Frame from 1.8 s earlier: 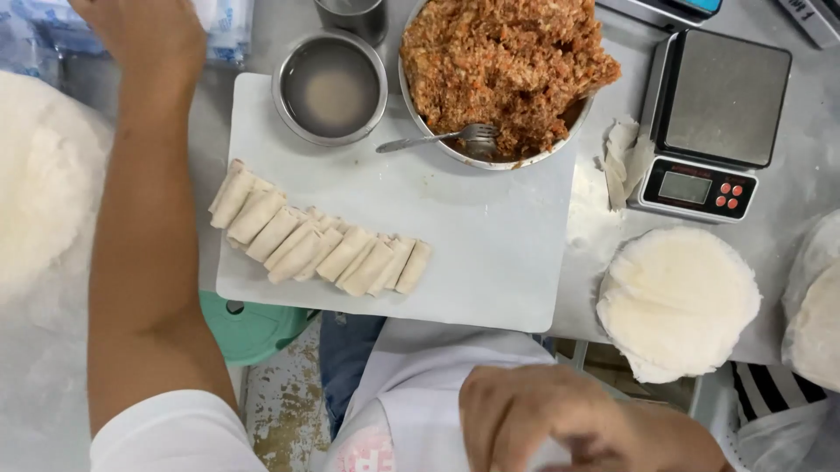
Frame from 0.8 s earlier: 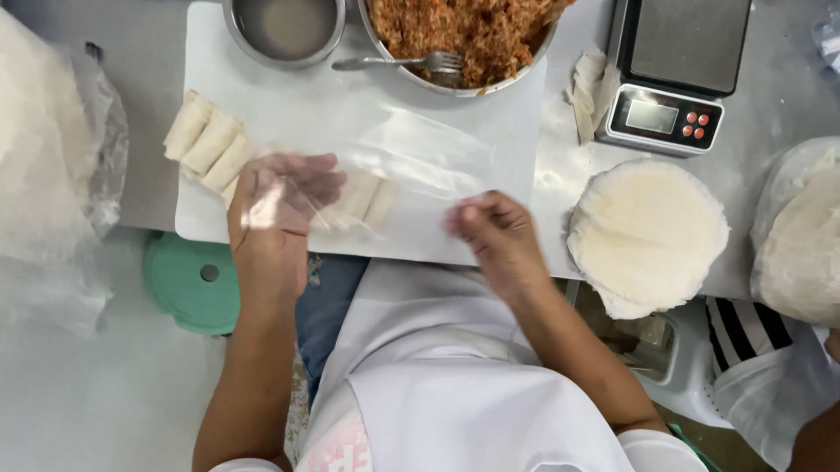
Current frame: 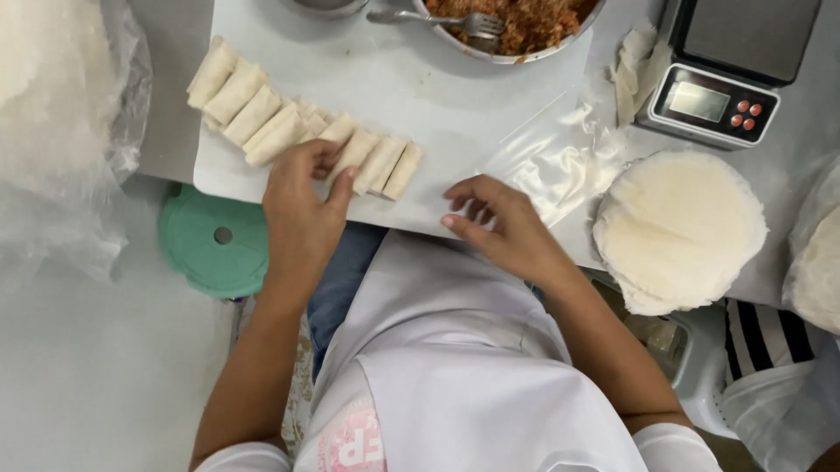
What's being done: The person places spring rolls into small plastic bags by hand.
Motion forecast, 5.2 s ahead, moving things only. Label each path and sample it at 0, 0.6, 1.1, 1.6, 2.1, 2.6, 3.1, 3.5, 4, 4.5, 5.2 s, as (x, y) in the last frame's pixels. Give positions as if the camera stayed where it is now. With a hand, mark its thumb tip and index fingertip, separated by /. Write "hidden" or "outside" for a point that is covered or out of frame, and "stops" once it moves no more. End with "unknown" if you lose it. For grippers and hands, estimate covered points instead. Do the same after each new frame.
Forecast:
bunch of spring rolls: hidden (418, 183) (410, 175) (423, 172) (446, 187) (435, 188) (435, 182) (478, 183) (462, 189) (477, 183) (486, 191)
spring roll: (402, 170) (402, 170) (402, 170) (402, 170) (402, 170) (402, 170) (402, 170) (402, 170) (402, 170) (402, 170) (427, 147)
left hand: (351, 167)/(333, 146) (329, 153)/(319, 138) (401, 181)/(391, 153) (430, 194)/(413, 149) (381, 167)/(389, 148) (394, 178)/(386, 149) (419, 186)/(412, 157) (389, 165)/(399, 149) (437, 190)/(431, 157) (451, 206)/(450, 159) (404, 169)/(403, 158)
right hand: (444, 219)/(446, 196) (427, 174)/(413, 162) (422, 184)/(417, 154) (430, 180)/(439, 156) (437, 183)/(433, 160) (428, 181)/(423, 156) (431, 180)/(427, 154) (468, 178)/(474, 161) (457, 190)/(463, 170) (452, 188)/(466, 166) (474, 193)/(487, 172)

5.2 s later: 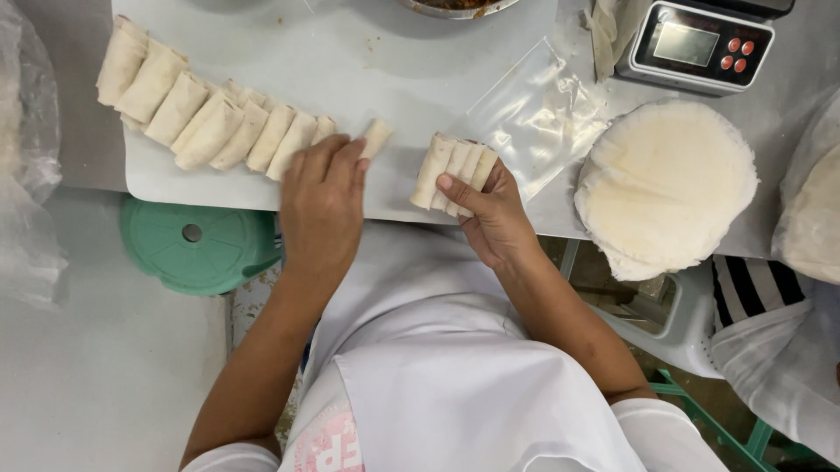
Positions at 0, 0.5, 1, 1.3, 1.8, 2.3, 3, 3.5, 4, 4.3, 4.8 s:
clear plastic bag: (528, 122) (528, 122) (528, 122) (528, 122) (528, 122) (528, 122) (528, 122) (515, 137) (474, 160) (458, 160) (464, 117)
bunch of spring rolls: (453, 174) (433, 181) (419, 178) (424, 178) (449, 141) (473, 125) (169, 135) (456, 283) (397, 238) (391, 226) (423, 161)
spring roll: (374, 139) (362, 159) stops
left hand: (358, 161)/(355, 149) (306, 158)/(287, 142) (383, 182)/(370, 150) (388, 179)/(385, 147) (421, 183)/(397, 103) (479, 180)/(442, 77) (222, 177)/(79, 110) (434, 307)/(440, 229) (398, 264)/(368, 199) (397, 254)/(370, 186) (420, 201)/(384, 133)
right hand: (439, 179)/(452, 152) (416, 185)/(432, 155) (409, 184)/(426, 154) (412, 182)/(430, 153) (463, 160)/(453, 107) (510, 136)/(483, 92) (488, 197)/(479, 195) (474, 217)/(476, 207) (456, 220)/(448, 219) (419, 232)/(417, 236) (427, 209)/(424, 209)

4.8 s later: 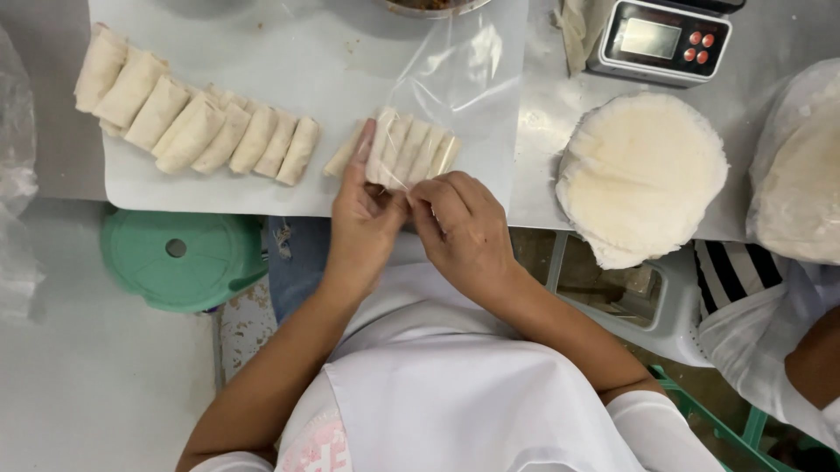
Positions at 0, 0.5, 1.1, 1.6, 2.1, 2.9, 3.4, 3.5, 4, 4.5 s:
clear plastic bag: (449, 98) (498, 71) (433, 98) (435, 151) (444, 202) (400, 113) (456, 213) (455, 214) (420, 224) (366, 259)
bunch of spring rolls: (411, 151) (444, 137) (410, 97) (433, 126) (452, 207) (379, 70) (454, 235) (452, 242) (457, 236) (463, 242)
left hand: (409, 191)/(371, 124) (441, 161)/(396, 87) (428, 128)/(367, 75) (434, 176)/(405, 94) (441, 237)/(447, 163) (396, 106)/(326, 46) (445, 264)/(461, 193) (443, 268)/(465, 206) (452, 274)/(474, 197) (452, 271)/(473, 213)
right hand: (416, 196)/(413, 196) (437, 187)/(432, 188) (407, 218)/(400, 222) (444, 186)/(439, 176) (487, 112)/(480, 98) (384, 247)/(381, 248) (482, 143)/(440, 165) (492, 147)/(442, 170) (503, 172)/(437, 171) (523, 168)/(456, 174)

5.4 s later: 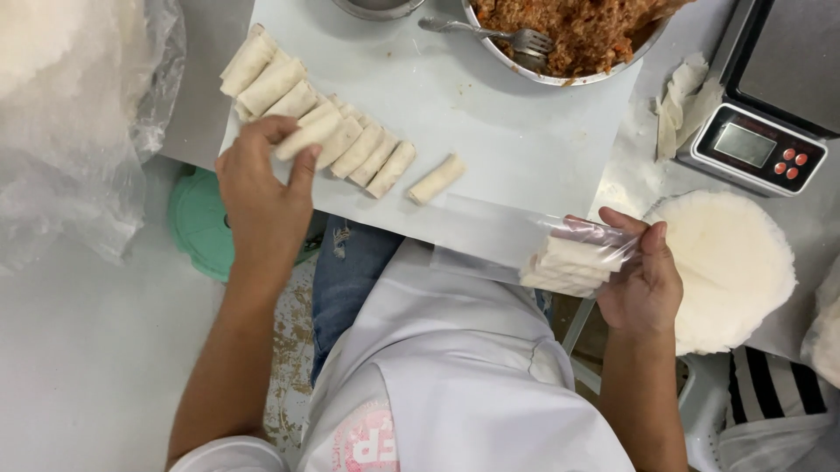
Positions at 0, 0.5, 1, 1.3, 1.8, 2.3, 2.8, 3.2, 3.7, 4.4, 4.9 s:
clear plastic bag: (532, 246) (561, 254) (571, 219) (592, 205) (554, 238) (528, 240) (545, 225) (682, 187) (591, 217) (549, 214) (541, 223)
bunch of spring rolls: (571, 266) (597, 279) (620, 240) (638, 233) (601, 264) (573, 262) (571, 253) (593, 247) (632, 235) (592, 230) (585, 224)
spring roll: (308, 134) outside outside (428, 127) (560, 214) (585, 224) (593, 214) (614, 208) (652, 195) (609, 191) (589, 184)
left hand: (315, 138)/(293, 121) outside outside (399, 125)/(414, 107) (512, 221)/(544, 196) (534, 223)/(522, 250) (531, 162)/(542, 187) (746, 225)/(680, 253) (555, 171)/(560, 186) (562, 175)/(556, 183) (516, 189)/(531, 178)
right hand: (661, 224)/(606, 213) (694, 250)/(639, 231) (733, 194)/(680, 167) (753, 186)/(700, 153) (705, 206)/(640, 176) (662, 207)/(596, 179) (659, 210)/(613, 180) (697, 219)/(665, 179) (626, 263)/(646, 227) (581, 274)/(630, 208) (582, 257)/(610, 199)

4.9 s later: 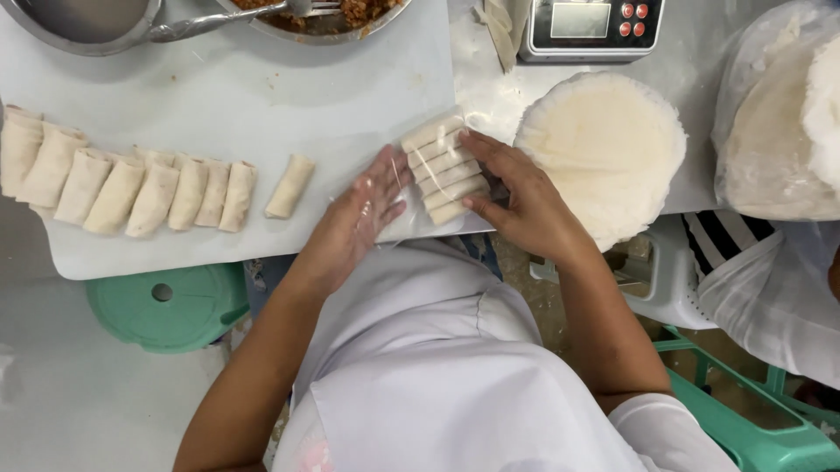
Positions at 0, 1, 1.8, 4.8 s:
clear plastic bag: (404, 190) (412, 188) (397, 186) outside
bunch of spring rolls: (446, 173) (422, 150) (427, 151) outside
spring roll: (432, 131) (381, 140) (402, 133) hidden
left hand: (353, 172)/(382, 147) (440, 234)/(454, 207) (393, 234)/(391, 223) outside
right hand: (460, 206)/(458, 138) (432, 278)/(431, 294) (454, 157)/(443, 133) (394, 172)/(384, 159)

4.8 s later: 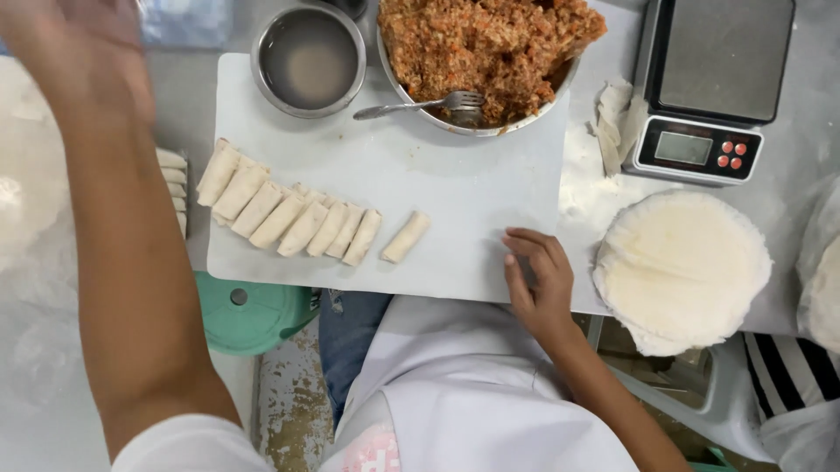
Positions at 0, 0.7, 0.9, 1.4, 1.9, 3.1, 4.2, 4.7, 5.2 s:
spring roll: (404, 236) (404, 236) (409, 234) (454, 266) (447, 252) (454, 249) (426, 259) (426, 259) (435, 261)
clear plastic bag: (92, 39) (663, 225) (648, 198) (536, 247) stops
spring roll: (362, 237) (362, 237) (362, 237) (362, 237) (391, 244) (435, 254) (406, 259) (407, 259) (418, 262)
spring roll: hidden hidden hidden (325, 237) (325, 237) (325, 237) (322, 237) (386, 259) (402, 261)
left hand: outside (307, 228)/(318, 217) (387, 258)/(395, 248) (441, 283)/(438, 268) (393, 262)/(386, 245) (451, 276)/(433, 238) (324, 247)/(305, 238) (392, 268)/(379, 246) (338, 247)/(323, 231)
right hand: (508, 251)/(501, 239) (635, 240)/(667, 255) (574, 265)/(580, 263) (445, 274)/(440, 259) (455, 269)/(444, 243) (451, 258)/(438, 233) (403, 262)/(398, 236) (403, 263)/(399, 235) (404, 264)/(407, 243)

